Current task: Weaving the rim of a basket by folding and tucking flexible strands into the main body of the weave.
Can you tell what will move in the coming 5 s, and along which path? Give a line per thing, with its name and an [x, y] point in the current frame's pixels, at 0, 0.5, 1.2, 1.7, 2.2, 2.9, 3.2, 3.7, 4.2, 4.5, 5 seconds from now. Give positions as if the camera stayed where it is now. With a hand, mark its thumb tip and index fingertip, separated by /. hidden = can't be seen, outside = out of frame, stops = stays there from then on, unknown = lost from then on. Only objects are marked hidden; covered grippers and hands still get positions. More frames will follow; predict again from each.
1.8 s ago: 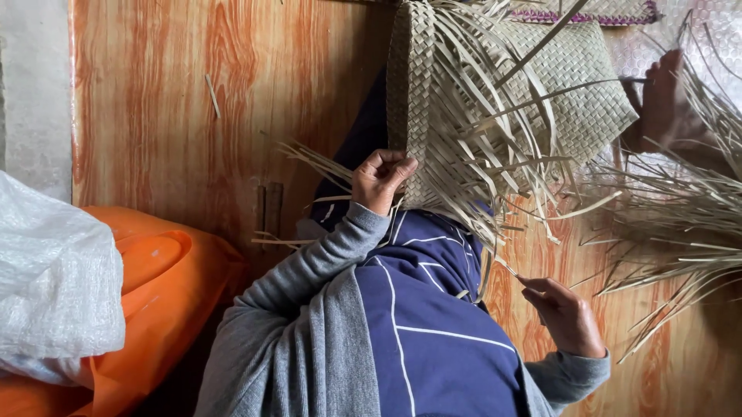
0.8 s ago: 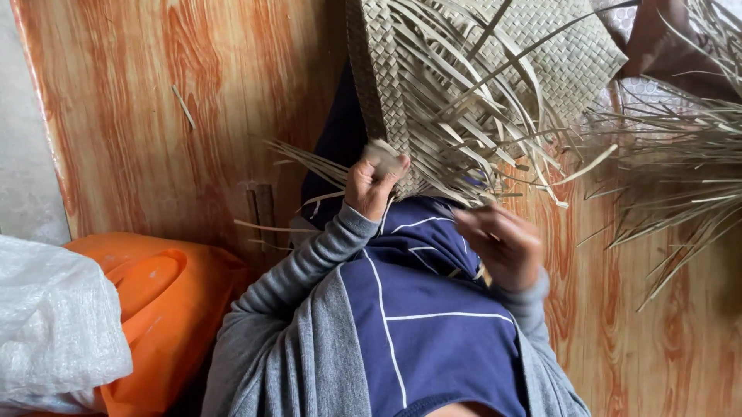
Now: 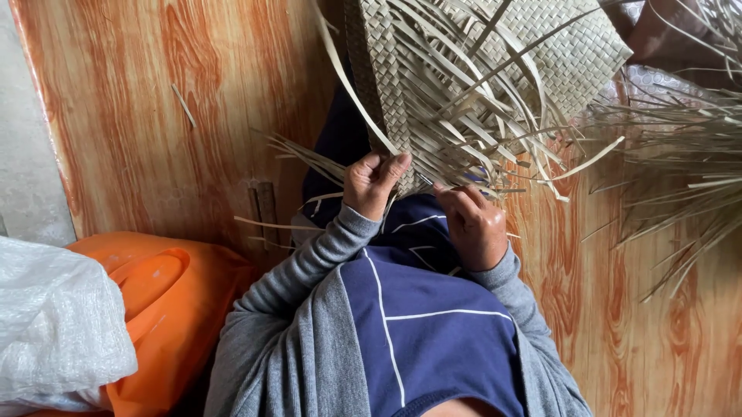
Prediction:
woven straw basket: [473, 83] [477, 81] [480, 69] [478, 66] [480, 72] [479, 73] [477, 73] [477, 73] [474, 70] stops
left hand: [412, 157]/[396, 183] [407, 151]/[412, 172] [316, 43]/[318, 39] [382, 113]/[402, 101] [405, 161]/[414, 151] [408, 172]/[406, 164] [409, 170]/[408, 164] [419, 173]/[424, 167] [413, 174]/[413, 169] [411, 173]/[413, 170] [410, 203]/[404, 160]
right hand: [448, 196]/[436, 195] [438, 191]/[432, 190] [438, 185]/[437, 187] [433, 184]/[432, 182] [433, 188]/[434, 183] [432, 187]/[433, 180] [433, 187]/[432, 179] [430, 190]/[433, 193] [434, 196]/[427, 182] [437, 195]/[428, 182] [428, 186]/[424, 178]

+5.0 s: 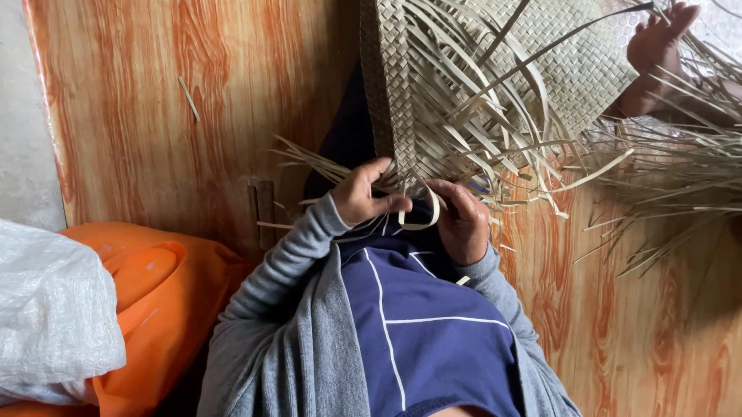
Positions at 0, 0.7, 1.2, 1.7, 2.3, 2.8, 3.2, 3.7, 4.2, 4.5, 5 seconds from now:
woven straw basket: [481, 81] [478, 85] [479, 82] [478, 83] [480, 89] [485, 105] [488, 111] [477, 107] [477, 102] [477, 103] [489, 101]
thin metal weaving needle: hidden hidden hidden hidden hidden hidden hidden hidden [495, 232] [506, 231] [528, 254]
left hand: [409, 209]/[406, 168] [422, 176]/[405, 184] [424, 176]/[401, 158] [400, 214]/[395, 208] [362, 142]/[349, 118] [400, 182]/[401, 175] [416, 197]/[415, 161] [402, 180]/[390, 155] [406, 180]/[377, 162] [407, 180]/[392, 147] [410, 172]/[412, 173]
right hand: [429, 193]/[426, 185] [433, 189]/[425, 180] [445, 206]/[421, 184] [442, 203]/[424, 180] [438, 202]/[420, 179] [439, 204]/[424, 183] [446, 202]/[433, 186] [489, 221]/[482, 211] [513, 254]/[506, 235] [523, 255]/[518, 234] [542, 299]/[544, 275]

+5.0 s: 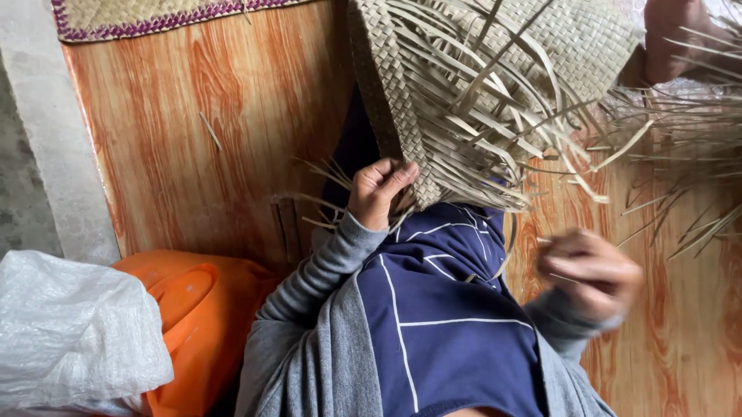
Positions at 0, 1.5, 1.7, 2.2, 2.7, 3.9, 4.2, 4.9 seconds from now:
woven straw basket: [481, 88] [467, 97] [468, 97] [470, 100] [470, 97] [476, 92] [472, 89] [479, 91]
thin metal weaving needle: [543, 241] [426, 189] [422, 189] [421, 188] [428, 191] [431, 185] [436, 188] [421, 185]
left hand: [411, 171]/[414, 171] [415, 179]/[410, 188] [407, 173]/[407, 189] [411, 176]/[413, 188] [411, 175]/[415, 192] [420, 187]/[414, 176] [414, 179]/[423, 182] [231, 232]/[242, 217]
right hand: [563, 287]/[559, 262] [446, 198]/[429, 194] [440, 198]/[431, 196] [451, 206]/[432, 193] [447, 199]/[438, 203] [448, 194]/[447, 196] [447, 194]/[448, 198] [443, 199]/[454, 204]

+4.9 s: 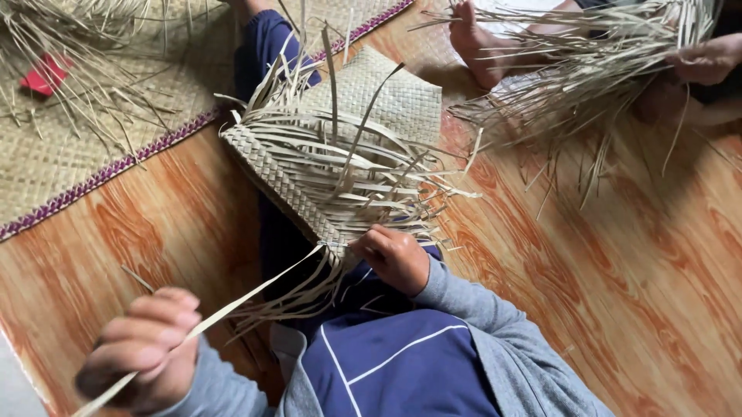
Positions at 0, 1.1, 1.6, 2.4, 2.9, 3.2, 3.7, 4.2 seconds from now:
left hand: [143, 375]/[152, 356] [326, 250]/[324, 252] [328, 250]/[324, 249] stops
right hand: [358, 249]/[367, 250] [355, 249]/[355, 252] stops

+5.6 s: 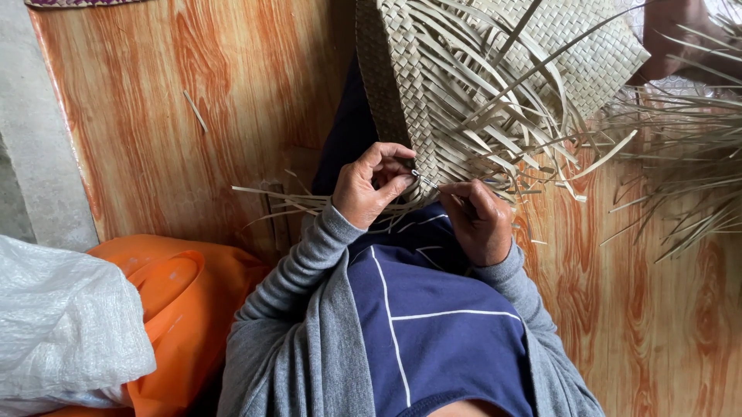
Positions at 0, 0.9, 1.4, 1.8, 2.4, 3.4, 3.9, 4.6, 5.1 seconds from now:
woven straw basket: [485, 86] [485, 85] [485, 81] [482, 83] [478, 88] [484, 67] [459, 65] [456, 62] [440, 56]
thin metal weaving needle: [429, 182] [429, 181] [427, 181] [424, 183] [430, 191] [419, 169] [401, 169] [394, 163] [383, 155]
left hand: [415, 180]/[413, 155] [409, 172]/[408, 166] [413, 174]/[406, 164] [420, 176]/[413, 166] [429, 181]/[425, 178] [399, 160]/[386, 155] [383, 158]/[365, 154] [372, 147]/[353, 145] [363, 136]/[343, 134]
right hand: [443, 193]/[443, 193] [443, 193]/[444, 191] [441, 194]/[441, 192] [437, 195]/[437, 193] [439, 197]/[436, 197] [436, 203]/[431, 178] [600, 36]/[625, 25] [587, 52]/[617, 24] [601, 71]/[618, 47]

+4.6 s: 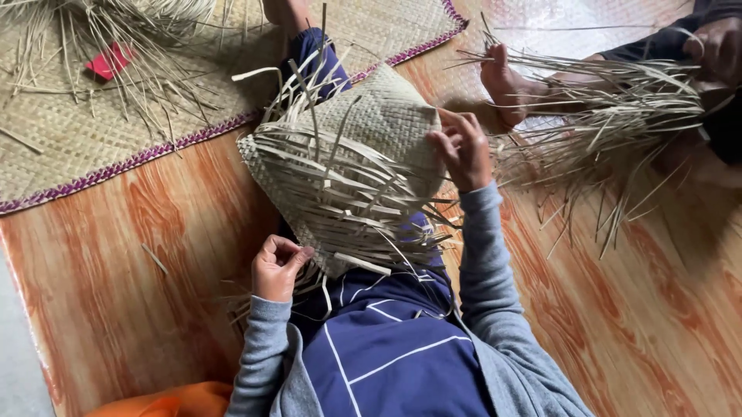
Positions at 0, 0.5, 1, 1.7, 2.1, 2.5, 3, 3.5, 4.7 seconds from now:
thin metal weaving needle: [336, 256] [328, 253] [330, 253] [345, 254] [354, 255] [332, 254] [340, 260] stops
left hand: [313, 250]/[297, 255] [306, 245]/[290, 249] [305, 246]/[290, 250] [306, 244]/[287, 238] [332, 254]/[313, 237] [331, 258]/[322, 243] [330, 259]/[326, 252] [334, 259]/[330, 260] [334, 256]/[328, 262]
right hand: [428, 131]/[436, 109] [441, 139]/[443, 122] [443, 166]/[446, 120] [432, 150]/[437, 147] [386, 271]/[379, 262] [348, 266]/[345, 251] [349, 266]/[348, 260] [350, 266]/[349, 261] [357, 265]/[341, 261]

